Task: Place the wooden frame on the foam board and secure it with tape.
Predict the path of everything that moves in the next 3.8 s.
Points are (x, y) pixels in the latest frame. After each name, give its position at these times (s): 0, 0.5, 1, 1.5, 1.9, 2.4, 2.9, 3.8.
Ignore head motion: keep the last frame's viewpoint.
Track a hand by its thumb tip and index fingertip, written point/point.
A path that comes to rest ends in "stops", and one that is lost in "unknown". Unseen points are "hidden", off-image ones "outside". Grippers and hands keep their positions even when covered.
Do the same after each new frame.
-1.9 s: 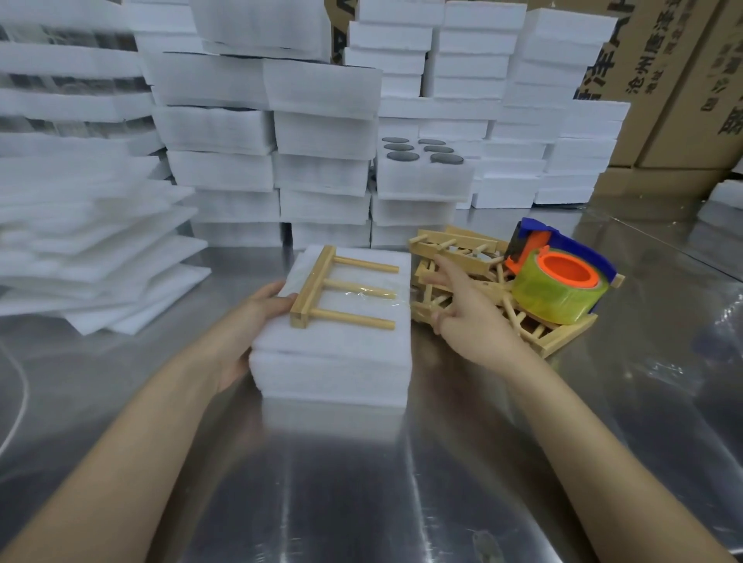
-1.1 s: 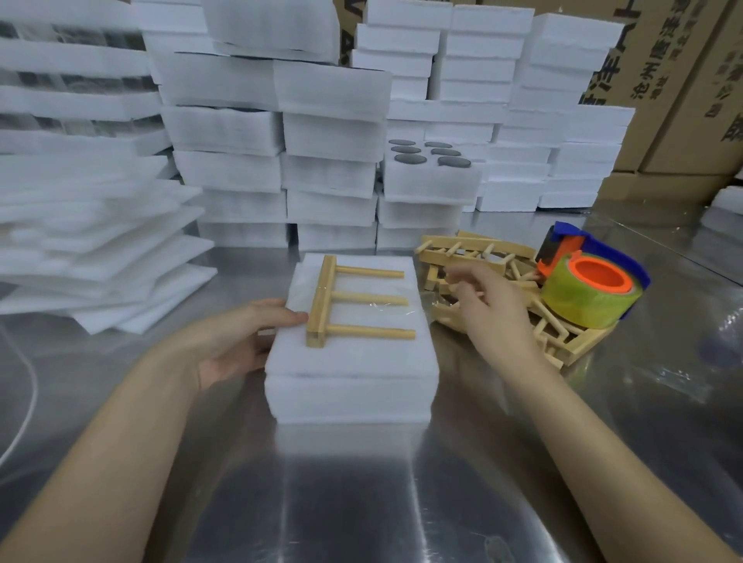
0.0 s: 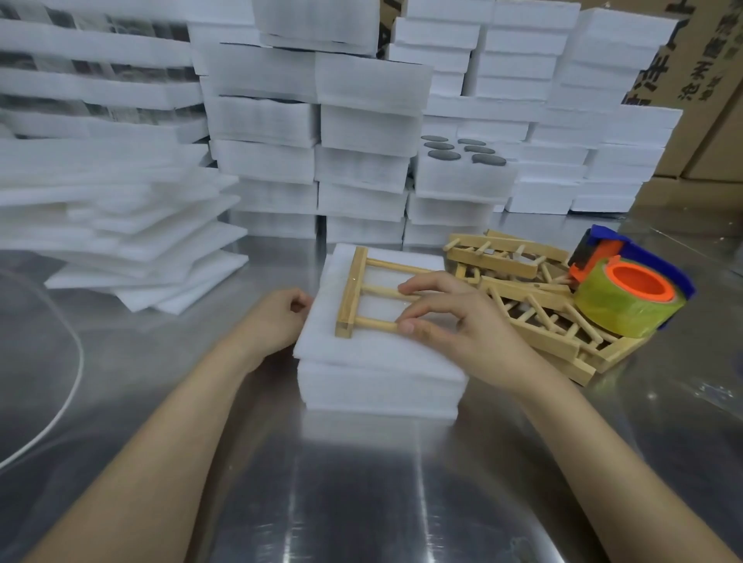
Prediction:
left hand: (315, 307)/(318, 316) (308, 298)/(295, 291) (295, 279)/(283, 269) (300, 267)/(280, 250) (300, 286)/(289, 274) (299, 305)/(300, 286) (329, 309)/(319, 314) (337, 271)/(333, 256)
right hand: (398, 326)/(395, 327) (397, 319)/(391, 324) (398, 321)/(389, 324) (389, 328)/(402, 327) (395, 332)/(402, 330) (392, 334)/(403, 332) (389, 336)/(402, 333) (469, 283)/(462, 274)

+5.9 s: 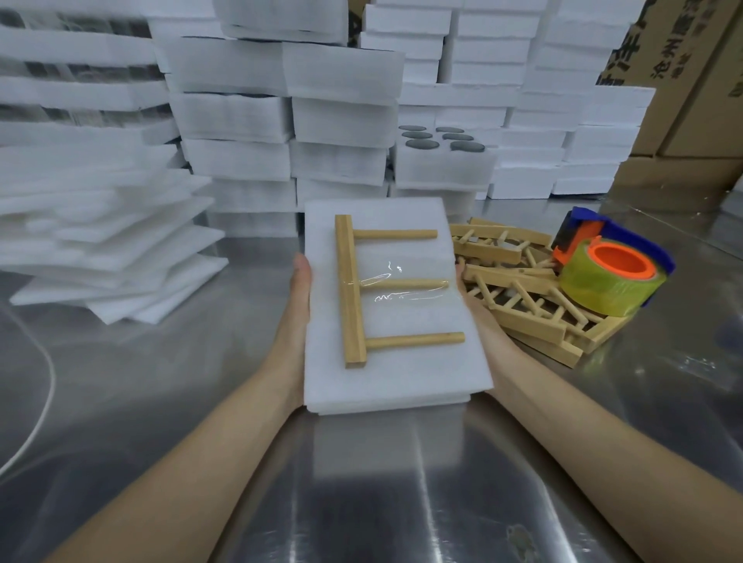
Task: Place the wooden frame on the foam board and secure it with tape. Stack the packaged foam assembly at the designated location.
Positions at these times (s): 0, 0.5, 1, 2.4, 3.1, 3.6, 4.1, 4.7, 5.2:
white foam package with taped wooden frame: hidden hidden (373, 292) (380, 248) (625, 43) (531, 146) (506, 189) (509, 196) (509, 196)

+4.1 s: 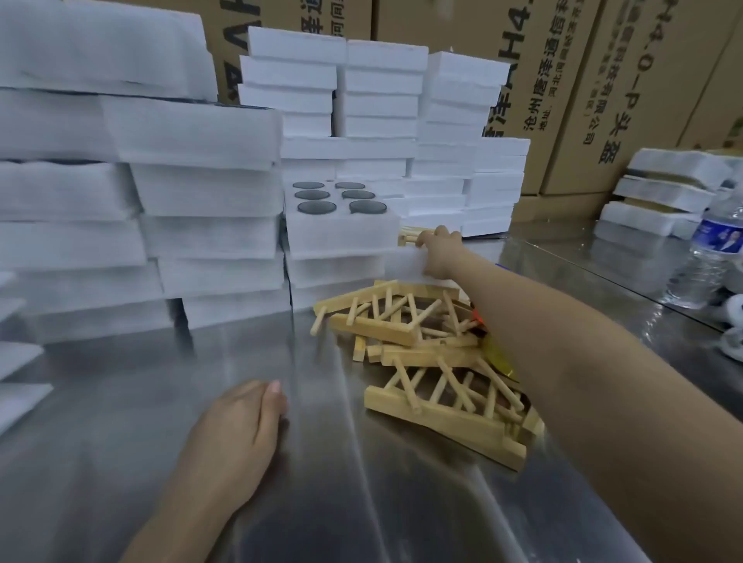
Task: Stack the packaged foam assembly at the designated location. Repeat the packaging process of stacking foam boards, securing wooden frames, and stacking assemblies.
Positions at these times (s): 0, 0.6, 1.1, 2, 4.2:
white foam package with taped wooden frame: (414, 258) (422, 271) stops
white foam tray holding six glass cups: (341, 217) (341, 217) (334, 219) (219, 457) (267, 448)
left hand: (274, 383)/(278, 414) (270, 383)/(278, 421) (270, 379)/(277, 415) (70, 403)/(120, 404) outside
right hand: (435, 265)/(421, 243) (389, 268)/(403, 290) (326, 218)/(326, 185) outside/(172, 518) (278, 437)/(253, 433)

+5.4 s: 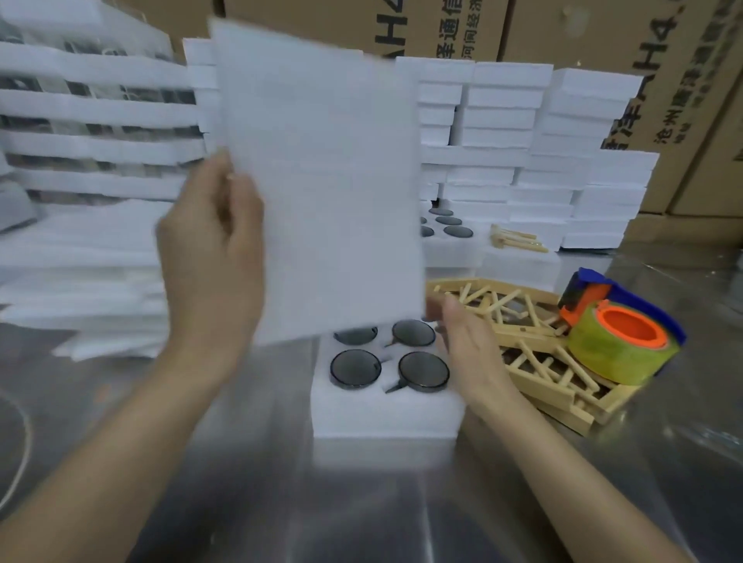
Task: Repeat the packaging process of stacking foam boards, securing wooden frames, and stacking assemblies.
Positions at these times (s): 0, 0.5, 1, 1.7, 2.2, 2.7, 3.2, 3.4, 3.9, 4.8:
white foam tray holding six glass cups: (387, 377) (387, 418) stops
thin white foam sheet: (325, 192) (382, 321) (381, 344) (383, 352) (384, 362) stops
wooden frame with three pegs: hidden hidden hidden hidden hidden (521, 360) (521, 360) (506, 342) (507, 297) (378, 338)
left hand: (237, 175)/(256, 194) (322, 318)/(336, 306) (336, 332)/(333, 302) (382, 410)/(391, 344) (381, 413)/(395, 350) (374, 403)/(393, 350) (377, 413)/(391, 352) (377, 413)/(391, 351) (380, 407)/(392, 347) (381, 400)/(353, 301)
right hand: (441, 294)/(405, 305) (418, 331)/(414, 298) (418, 329)/(420, 308) (426, 338)/(424, 311) (406, 415)/(390, 327) (403, 401)/(391, 328) (458, 319)/(455, 324) (478, 346)/(481, 337) (517, 267)/(521, 238) (389, 351)/(377, 333)

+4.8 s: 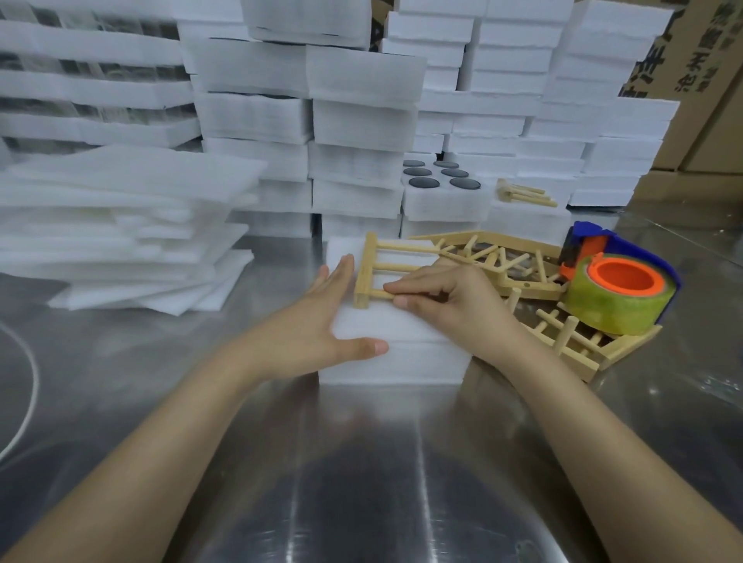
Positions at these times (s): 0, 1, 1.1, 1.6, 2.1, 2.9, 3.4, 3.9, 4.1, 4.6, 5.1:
blue and orange tape dispenser: (619, 281) (597, 275) (611, 277) (643, 232) (493, 218) (438, 228) (521, 228) (518, 230) (509, 233) (507, 252) (506, 256)
left hand: (387, 345)/(357, 248) (388, 348)/(376, 257) (389, 347)/(376, 257) (389, 349)/(376, 256) (392, 319)/(375, 242) (321, 214)/(332, 237) (214, 192)/(202, 209) (262, 220)/(263, 246) (261, 224)/(257, 257) (288, 276)/(276, 313) (315, 311)/(303, 254)
right hand: (394, 299)/(383, 279) (625, 239)/(629, 223) (635, 270)/(679, 257) (676, 260)/(678, 269) (531, 228)/(521, 222) (477, 272)/(487, 175) (544, 227)/(590, 164) (544, 232)/(565, 179) (537, 238)/(553, 184) (536, 257)/(544, 209) (534, 263)/(541, 217)

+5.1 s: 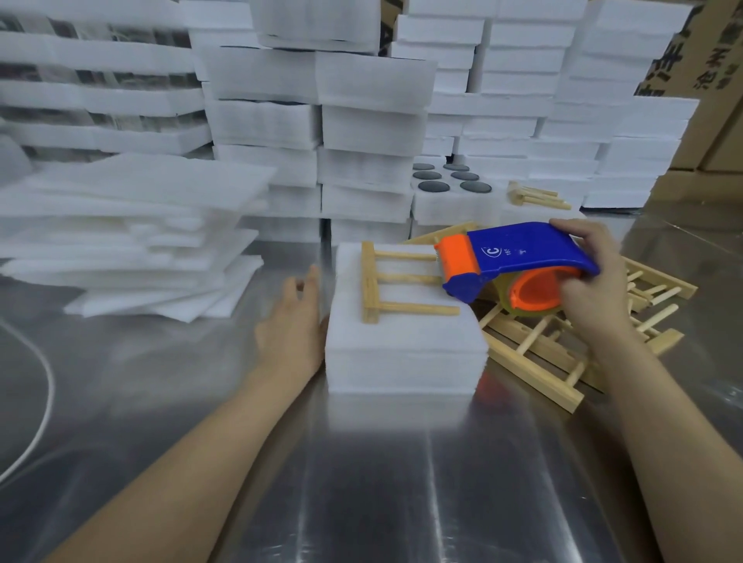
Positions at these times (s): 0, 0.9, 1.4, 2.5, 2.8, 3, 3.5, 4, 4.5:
blue and orange tape dispenser: (520, 266) (640, 277) (655, 272) (672, 258) (703, 238) (672, 259) (654, 276) stops
left hand: (325, 318)/(312, 260) (404, 261)/(387, 238) (491, 257)/(481, 280) (524, 258)/(521, 255) (522, 255)/(521, 260) (513, 229)/(508, 270) (518, 210)/(527, 258) (494, 199)/(514, 251) (510, 229)/(478, 242)
right hand: (548, 269)/(555, 222) (666, 293)/(669, 222) (665, 278)/(667, 224) (627, 244)/(662, 201) (696, 252)/(735, 200) (658, 262)/(666, 263) (608, 249)/(626, 208) (511, 257)/(496, 246) (519, 270)/(527, 247)

